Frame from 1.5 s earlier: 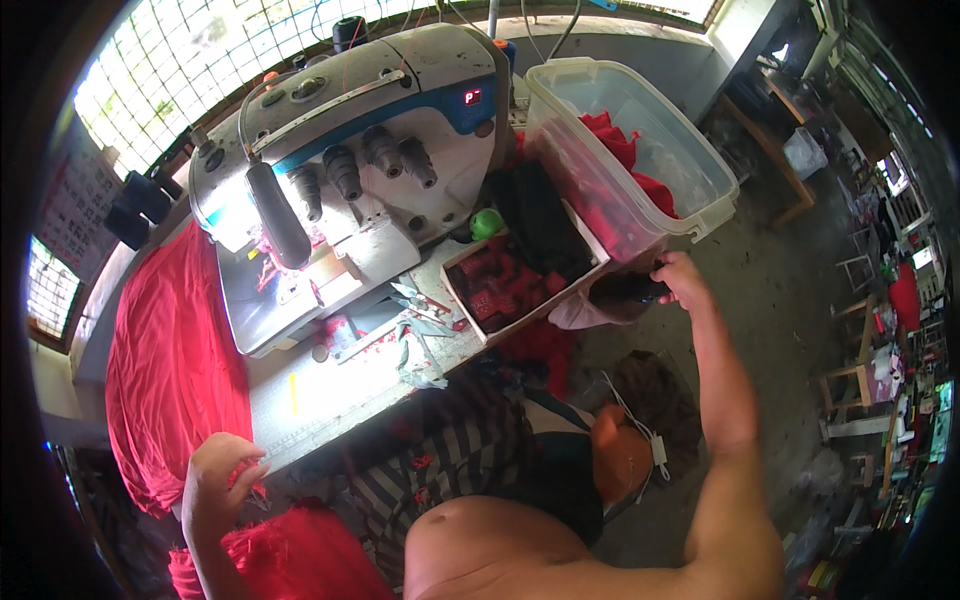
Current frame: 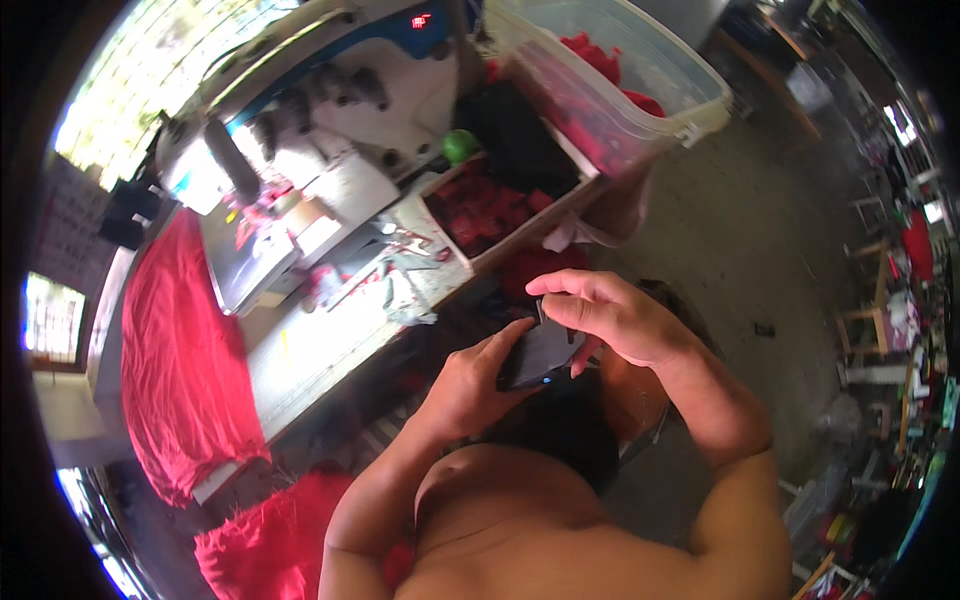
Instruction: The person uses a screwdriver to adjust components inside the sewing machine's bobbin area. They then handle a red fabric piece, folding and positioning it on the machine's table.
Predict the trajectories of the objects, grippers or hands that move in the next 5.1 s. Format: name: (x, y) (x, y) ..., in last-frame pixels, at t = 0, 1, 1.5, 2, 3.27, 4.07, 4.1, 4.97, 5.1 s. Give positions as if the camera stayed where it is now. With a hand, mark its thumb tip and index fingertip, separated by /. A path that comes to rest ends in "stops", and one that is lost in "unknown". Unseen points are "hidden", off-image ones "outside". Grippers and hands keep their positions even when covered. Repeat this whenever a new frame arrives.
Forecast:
hex key set in blue and black holder: (540, 352) (351, 384) (356, 383) (367, 380) (185, 288) (262, 297) (264, 299) (275, 331) (262, 320)
left hand: (533, 387)/(528, 320) (328, 449)/(343, 401) (339, 423)/(336, 392) (345, 422)/(344, 390) (179, 286)/(155, 278) (222, 281)/(203, 248) (223, 284)/(204, 249) (225, 300)/(211, 260) (213, 290)/(199, 255)
right hand: (552, 296)/(532, 291) (331, 387)/(326, 370) (329, 385)/(309, 373) (332, 395)/(307, 378) (449, 376)/(433, 358) (458, 292)/(469, 296) (474, 302)/(483, 306) (599, 411)/(613, 397) (475, 450)/(497, 430)

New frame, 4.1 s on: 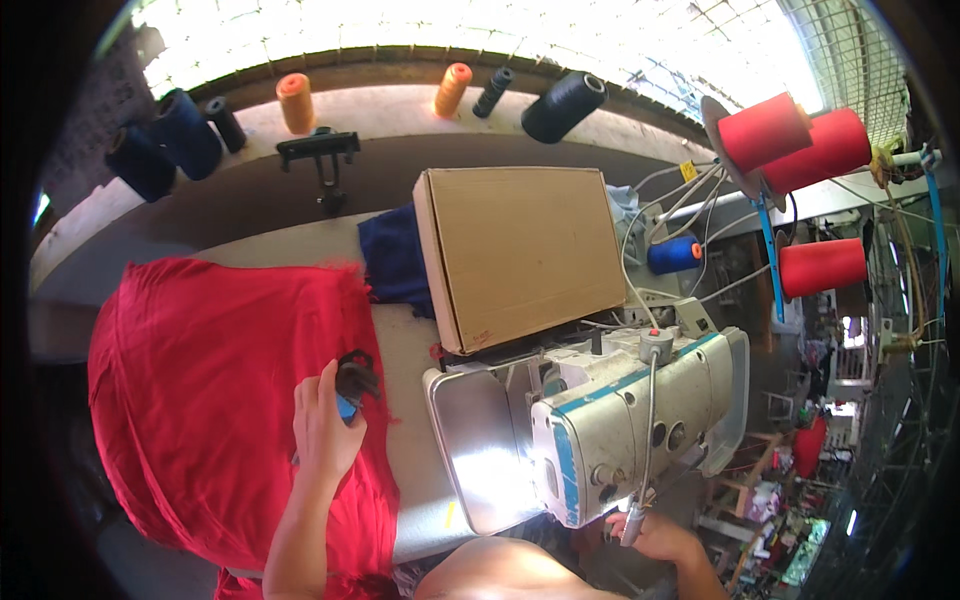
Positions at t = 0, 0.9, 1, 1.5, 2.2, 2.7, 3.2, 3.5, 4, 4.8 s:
hex key set in blue and black holder: (351, 393) (367, 439) (359, 429) (420, 461) (427, 439) (419, 436) (328, 391) (312, 421) (312, 421) hidden
long black hex key: hidden hidden hidden hidden (411, 497) (497, 387) (592, 289) (584, 264) (618, 275) (620, 283)
left hand: (352, 412)/(335, 362) (358, 436)/(342, 380) (357, 434)/(332, 374) (420, 511)/(380, 441) (436, 491)/(364, 430) (425, 489)/(368, 429) (334, 419)/(302, 367) (565, 300)/(564, 273) (625, 294)/(623, 293) (617, 318)/(611, 316)
right hand: (618, 535)/(607, 526) (625, 566)/(624, 557) (601, 587)/(597, 575) (459, 530)/(453, 499) (434, 493)/(406, 478) (586, 358)/(567, 321) (631, 221)/(611, 213) (598, 222)/(593, 222) (633, 234)/(628, 226) (638, 263)/(632, 261)

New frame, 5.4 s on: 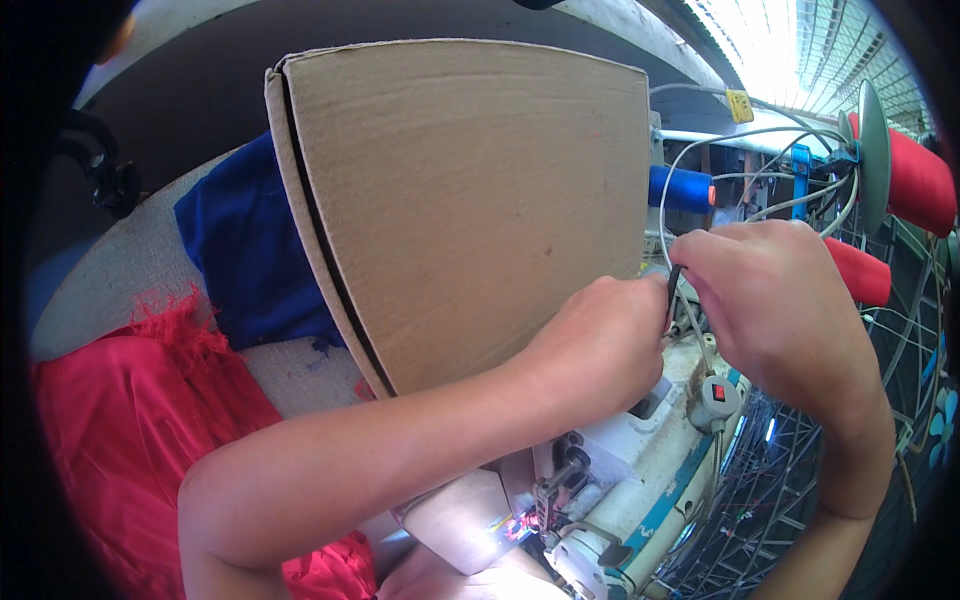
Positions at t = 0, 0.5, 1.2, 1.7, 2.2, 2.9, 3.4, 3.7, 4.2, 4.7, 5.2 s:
long black hex key: (670, 297) (649, 289) (709, 338) (698, 369) (696, 367) (693, 394) (682, 402) (689, 383) (692, 387) (694, 379) (716, 382)
left hand: (653, 340)/(643, 326) (652, 307)/(636, 303) (666, 370)/(654, 345) (652, 380)/(644, 375) (637, 381)/(634, 375) (627, 386)/(630, 376) (636, 387)/(634, 378) (629, 387)/(623, 380) (637, 388)/(626, 384) (632, 380)/(638, 371) (635, 377)/(638, 370)
right hand: (716, 281)/(699, 259) (677, 272)/(660, 253) (750, 350)/(737, 329) (732, 371)/(721, 354) (729, 371)/(719, 358) (733, 423)/(725, 402) (716, 454)/(711, 432) (736, 405)/(725, 384) (722, 383)/(726, 378) (721, 362)/(727, 355) (715, 418)/(735, 344)

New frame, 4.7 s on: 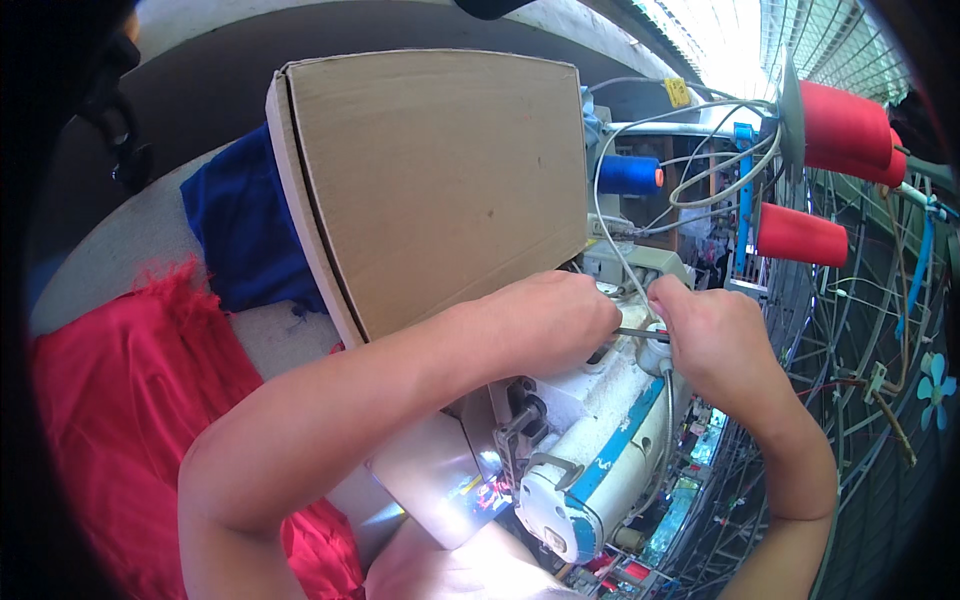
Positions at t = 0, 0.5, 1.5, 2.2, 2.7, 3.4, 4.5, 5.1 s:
long black hex key: (642, 333) (664, 333) (667, 334) (643, 330) (652, 328) (642, 323) (634, 306) (648, 314)
left hand: (583, 338)/(590, 333) (586, 336)/(590, 332) (587, 334)/(590, 328) (606, 339)/(589, 336) (634, 335)/(586, 334) (625, 329)/(582, 328) (606, 315)/(591, 309) (610, 323)/(588, 318)
right hand: (665, 313)/(670, 307) (666, 365)/(677, 297) (707, 332)/(701, 288) (662, 291)/(669, 283) (679, 282)/(670, 252) (673, 281)/(668, 265) (661, 261)/(649, 240) (697, 235)/(689, 227)

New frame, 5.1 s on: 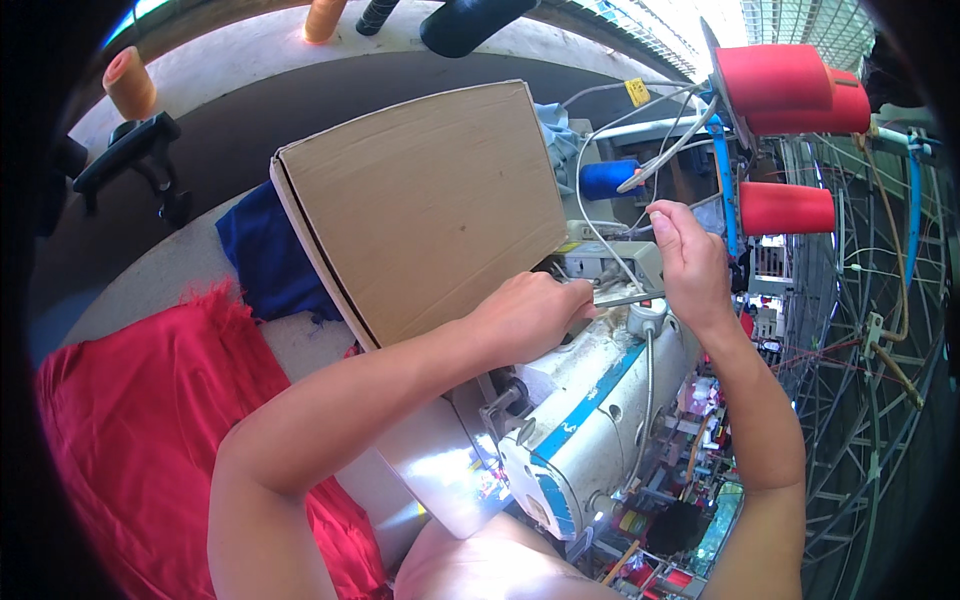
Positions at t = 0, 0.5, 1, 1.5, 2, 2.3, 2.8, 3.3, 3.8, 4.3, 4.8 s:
long black hex key: (624, 300) (630, 303) (625, 287) (621, 290) (616, 288) (622, 295) (607, 252) (572, 253) (582, 253) (578, 258) (568, 275)
left hand: (590, 313)/(571, 311) (591, 318)/(576, 316) (586, 309)/(573, 306) (584, 316)/(577, 313) (584, 314)/(578, 310) (582, 318)/(580, 310) (585, 212)/(577, 214) (552, 284)/(544, 265) (581, 314)/(577, 298) (575, 317)/(571, 312) (573, 314)/(568, 318)
right hand: (657, 218)/(653, 213) (654, 220)/(650, 221) (647, 208)/(644, 214) (633, 251)/(639, 255) (650, 275)/(648, 269) (664, 281)/(662, 274) (644, 294)/(637, 263) (569, 241)/(570, 220) (569, 264)/(572, 243) (566, 272)/(567, 247) (525, 224)/(535, 226)

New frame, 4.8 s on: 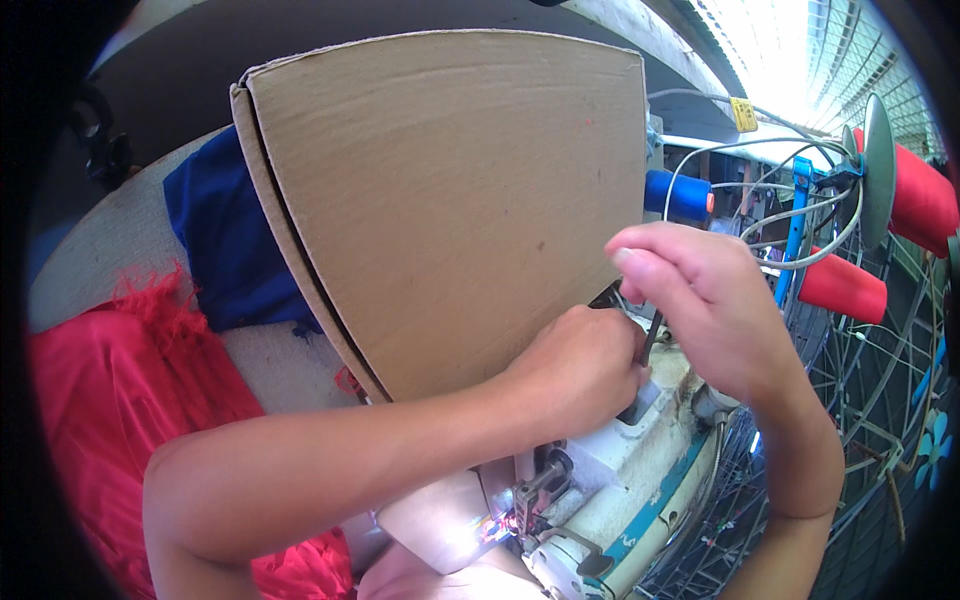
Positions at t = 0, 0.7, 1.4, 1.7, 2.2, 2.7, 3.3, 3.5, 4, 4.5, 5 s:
long black hex key: (653, 333) hidden hidden (635, 347) (636, 353) (632, 350) (623, 336) (623, 334) (638, 340) (636, 348) (634, 349)
left hand: (637, 372)/(625, 370) (641, 370)/(634, 365) (636, 359)/(633, 343) (636, 368)/(626, 363) (633, 367)/(626, 363) (629, 367)/(622, 363) (636, 369)/(619, 357) (635, 370)/(619, 357) (632, 375)/(619, 371) stops
right hand: (630, 262)/(635, 264) (591, 255)/(625, 297) (575, 234)/(607, 274) (593, 262)/(616, 295) (615, 294)/(602, 267) (605, 294)/(604, 283) (583, 267)/(591, 268) (588, 265)/(595, 271) (612, 278)/(614, 289) (619, 275)/(619, 283) (619, 280)/(625, 283)

